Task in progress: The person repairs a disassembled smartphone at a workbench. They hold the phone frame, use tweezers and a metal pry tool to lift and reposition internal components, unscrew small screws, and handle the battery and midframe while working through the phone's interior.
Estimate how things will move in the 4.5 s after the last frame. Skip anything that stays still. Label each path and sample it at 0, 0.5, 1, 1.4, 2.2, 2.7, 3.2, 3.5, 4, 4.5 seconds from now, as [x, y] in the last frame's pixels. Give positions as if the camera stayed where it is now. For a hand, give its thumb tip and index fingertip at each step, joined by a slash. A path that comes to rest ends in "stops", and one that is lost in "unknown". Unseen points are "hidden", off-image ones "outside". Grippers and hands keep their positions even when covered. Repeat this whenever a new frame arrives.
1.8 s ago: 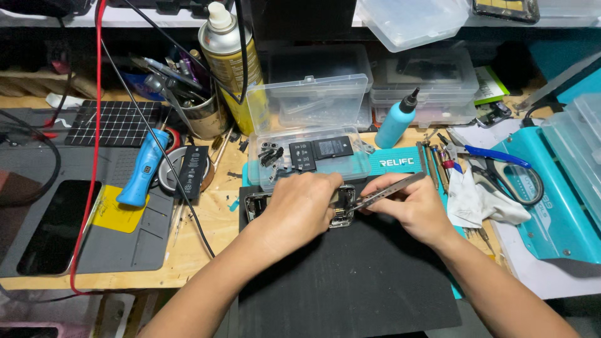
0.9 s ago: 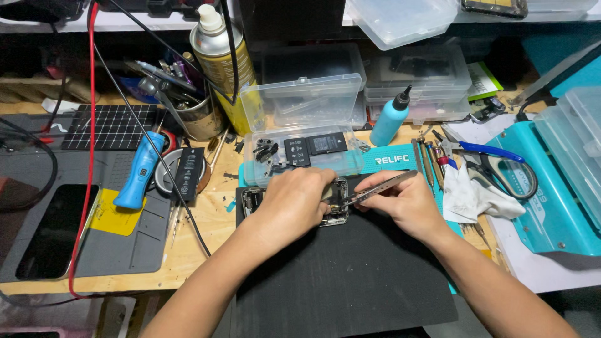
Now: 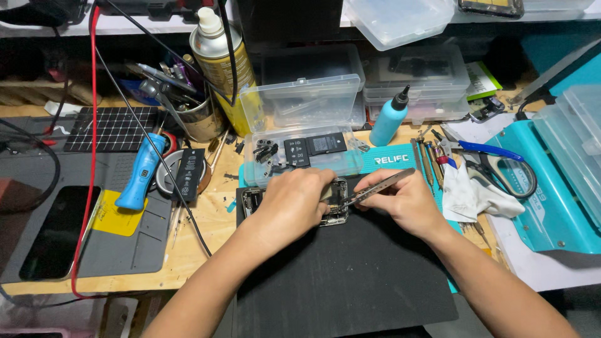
left hand: [326, 208]/[326, 186] [324, 205]/[334, 172] stops

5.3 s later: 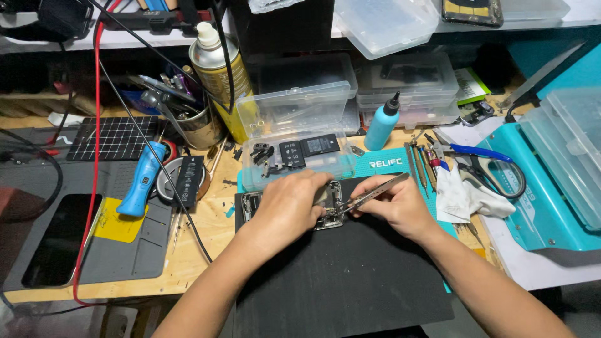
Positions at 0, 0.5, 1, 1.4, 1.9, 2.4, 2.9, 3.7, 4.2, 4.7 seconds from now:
opened smartphone frame: [293, 209] [300, 202] [294, 206] [294, 214] [316, 225] [327, 230] [328, 231] [325, 218] stops
curved metal tweezers: [372, 193] [409, 168] [388, 172] [366, 175] [361, 207] [350, 229] [351, 233] [333, 241] [330, 239] [327, 239]
phone logic board: hidden hidden [294, 183] [295, 193] [315, 205] [328, 210] [334, 212] [324, 202] stops
left hand: [321, 212]/[327, 179] [314, 190]/[314, 164] [281, 187]/[277, 148] [302, 225]/[296, 171] [316, 228]/[318, 185] [339, 244]/[333, 190] [337, 243]/[338, 191] [338, 232]/[313, 186] [334, 236]/[314, 185] [336, 237]/[311, 184]
right hand: [359, 204]/[356, 197] [387, 173]/[375, 161] [391, 164]/[381, 165] [373, 176]/[364, 162] [370, 217]/[358, 207] [359, 243]/[352, 233] [362, 247]/[355, 239] [344, 250]/[342, 236] [341, 250]/[338, 235] [335, 249]/[334, 232]

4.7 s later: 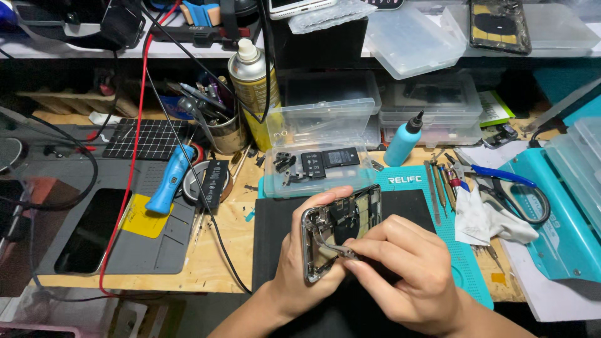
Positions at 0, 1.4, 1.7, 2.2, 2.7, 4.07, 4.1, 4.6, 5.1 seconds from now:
curved metal tweezers: [343, 251] [341, 251] [341, 251] [341, 250] [337, 249] [383, 196] [383, 197] [381, 205] [378, 212]
left hand: [350, 250]/[330, 195] [352, 241]/[326, 193] [351, 244]/[324, 193] [348, 248]/[326, 195] [331, 228]/[323, 193] [316, 203]/[319, 173] [317, 203]/[320, 173] [324, 210]/[324, 175] [319, 206]/[316, 173]
right hand: [349, 261]/[350, 244] [349, 262]/[348, 248] [348, 262]/[348, 247] [349, 261]/[349, 246] [342, 258]/[345, 244] [377, 212]/[374, 195] [377, 211]/[374, 194] [363, 220]/[359, 205] [361, 230]/[358, 216]

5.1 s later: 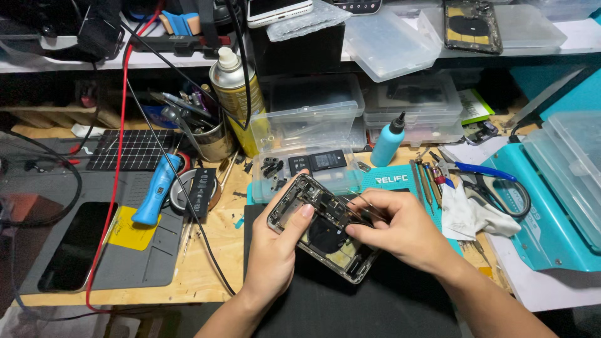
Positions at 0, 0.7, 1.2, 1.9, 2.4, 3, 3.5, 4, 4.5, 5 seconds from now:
opened smartphone frame: [324, 230] [314, 216] [313, 218] [311, 230] [314, 238] [319, 243] stops
curved metal tweezers: [368, 212] [360, 197] [350, 203] [351, 213] [353, 219] stops
phone logic board: [326, 204] [315, 196] [316, 198] [321, 209] [324, 215] [328, 222] stops
left hand: [308, 209]/[305, 177] [294, 199]/[288, 168] [298, 201]/[292, 170] [306, 192]/[316, 177] [304, 187]/[320, 179] [315, 221]/[321, 197] [315, 218]/[318, 198] [309, 220]/[318, 197] [312, 222]/[319, 202] [312, 222]/[318, 203]
right hand: [351, 231]/[348, 217] [364, 209]/[363, 186] [357, 211]/[361, 200] [362, 220]/[364, 208] [363, 222]/[366, 214] [366, 220]/[368, 215] [361, 226]/[364, 217] [364, 219]/[366, 214] stops

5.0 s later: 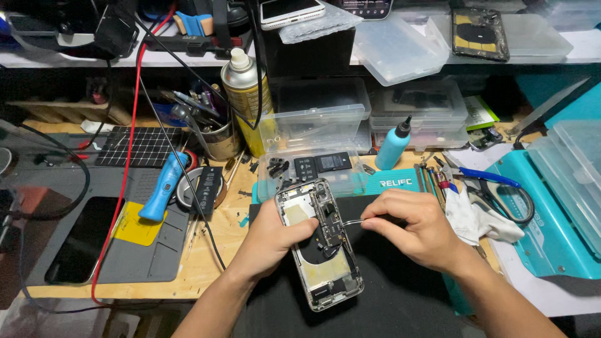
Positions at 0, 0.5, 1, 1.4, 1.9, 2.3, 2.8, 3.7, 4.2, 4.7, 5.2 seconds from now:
opened smartphone frame: [319, 245] [320, 242] [319, 229] [324, 218] [340, 242] [338, 243] [339, 242] [346, 241] stops
curved metal tweezers: [357, 222] [358, 222] [374, 206] [344, 231] [368, 239] [365, 241] [375, 240] [371, 236] stops
phone logic board: [329, 222] [330, 222] [323, 209] [323, 201] [331, 227] [333, 226] [334, 225] [348, 220] hidden hidden hidden
left hand: [315, 222]/[321, 204] [316, 221]/[302, 180] [313, 216]/[301, 196] [316, 214]/[303, 192] [314, 245]/[306, 211] [324, 221]/[321, 211] [323, 211]/[318, 209] [338, 235]/[334, 230] [343, 234]/[338, 223] [342, 234]/[331, 220] [344, 235]/[332, 223]
right hand: [368, 222]/[370, 219] [367, 223]/[368, 220] [372, 222]/[374, 204] [340, 254]/[344, 193] [365, 261]/[351, 209] [373, 246]/[353, 230] [381, 245]/[366, 235] [376, 242]/[366, 234] [374, 242]/[366, 237] [373, 245]/[360, 238] [371, 244]/[360, 238]

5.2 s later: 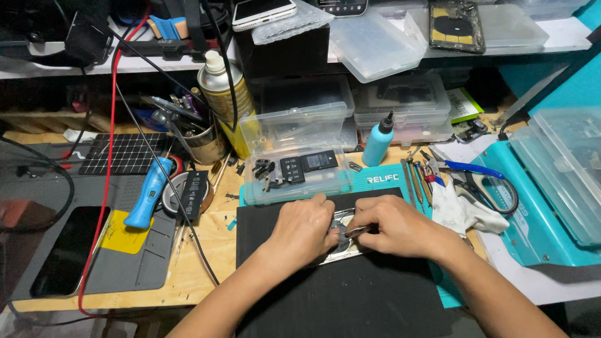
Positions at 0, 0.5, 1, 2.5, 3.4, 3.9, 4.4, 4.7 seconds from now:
curved metal tweezers: [362, 230] [360, 229] [360, 229] [349, 218] [345, 218] [345, 219] [346, 220] [343, 224]
phone logic board: hidden hidden hidden [337, 220] [322, 225] [321, 225] [320, 226] [326, 224]
left hand: [336, 232]/[324, 221] [336, 231]/[324, 218] [336, 234]/[330, 225] [331, 233]/[330, 203] [307, 219]/[306, 211] [309, 210]/[307, 209] [303, 214]/[304, 205] [283, 223]/[285, 215]
right hand: [363, 240]/[352, 235] [362, 239]/[353, 234] [362, 239]/[351, 234] [345, 229]/[336, 209] [337, 233]/[335, 214] [338, 232]/[339, 214] [340, 234]/[341, 215] [342, 236]/[342, 216]

